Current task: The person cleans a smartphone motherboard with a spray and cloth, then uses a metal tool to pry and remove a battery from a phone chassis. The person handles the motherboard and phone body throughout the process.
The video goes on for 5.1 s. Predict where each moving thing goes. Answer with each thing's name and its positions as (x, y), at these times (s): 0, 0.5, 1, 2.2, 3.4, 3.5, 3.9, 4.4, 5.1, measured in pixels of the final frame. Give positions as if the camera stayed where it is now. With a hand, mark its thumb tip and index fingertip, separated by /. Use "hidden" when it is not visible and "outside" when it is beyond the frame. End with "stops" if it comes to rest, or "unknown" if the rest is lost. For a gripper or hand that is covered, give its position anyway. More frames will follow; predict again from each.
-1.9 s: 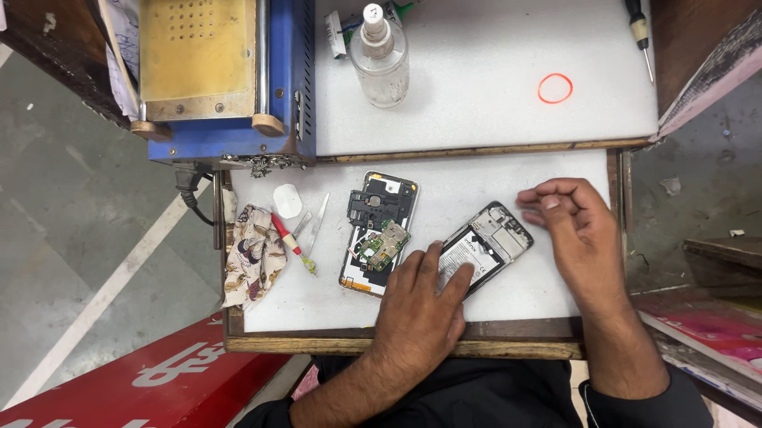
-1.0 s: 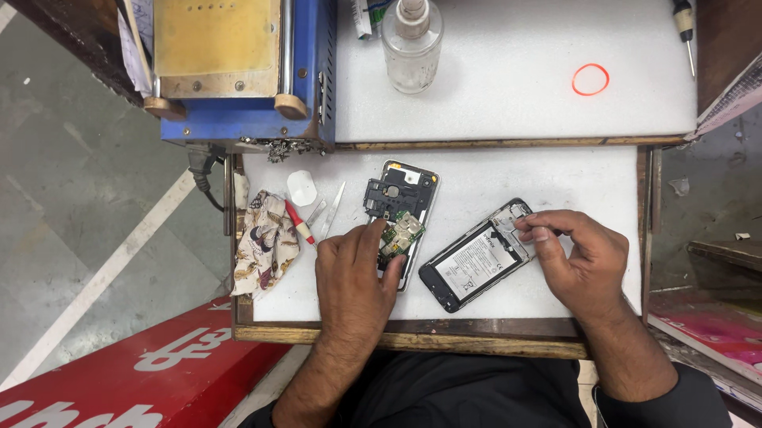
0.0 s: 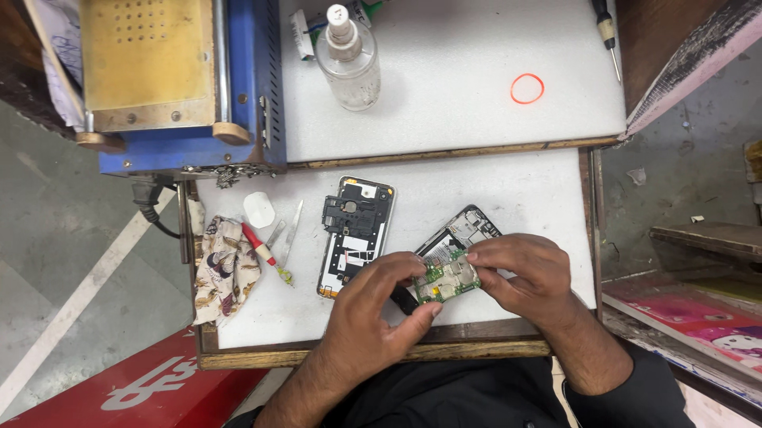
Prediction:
green smartphone motherboard: (446, 279) (461, 299) (457, 294) (467, 251) (485, 220) (500, 219) (513, 218) (482, 237) (478, 229)
tiny dark phone component: (342, 277) (342, 277) (342, 277) (342, 277) hidden hidden hidden hidden (391, 247)
left hand: (436, 309)/(419, 265) (452, 336)/(427, 287) (450, 333)/(416, 276) (463, 294)/(460, 286) (343, 290)/(347, 274) (346, 290)/(350, 267) (374, 282)/(376, 272) (415, 281)/(416, 271) (385, 256)/(395, 238)
right hand: (469, 270)/(472, 255) (480, 277)/(488, 273) (479, 277)/(487, 271) (483, 297)/(476, 203) (492, 240)/(484, 190) (502, 234)/(495, 188) (512, 226)/(520, 203) (498, 231)/(508, 206) (500, 228)/(500, 203)

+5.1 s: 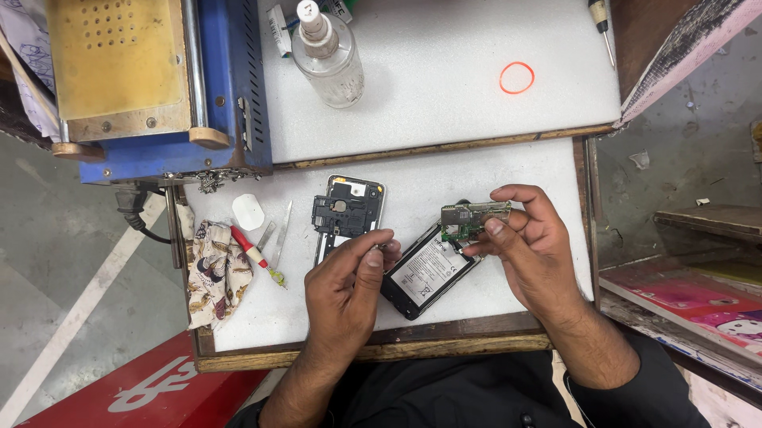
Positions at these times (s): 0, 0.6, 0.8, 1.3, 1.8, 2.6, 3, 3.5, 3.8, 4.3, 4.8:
green smartphone motherboard: (474, 222) (471, 225) (469, 232) (481, 237) (482, 239) (485, 239) (487, 240) (491, 241) (486, 241) stops
tiny dark phone component: (382, 246) (421, 250) hidden hidden hidden hidden hidden hidden hidden hidden hidden
left hand: (379, 254)/(388, 235) (417, 259)/(415, 249) (438, 255)/(435, 245) (451, 251)/(449, 226) (452, 253)/(447, 234) (456, 255)/(451, 239) (456, 257)/(452, 242) (456, 260)/(455, 241) (457, 261)/(453, 235) (455, 259)/(453, 238) (456, 260)/(453, 241)
right hand: (496, 221)/(496, 195) (489, 230)/(491, 200) (479, 245)/(487, 210) (474, 252)/(492, 223) (476, 251)/(495, 228) (477, 250)/(496, 227) (478, 252)/(497, 227) (477, 252)/(497, 228) (475, 256)/(492, 229) stops

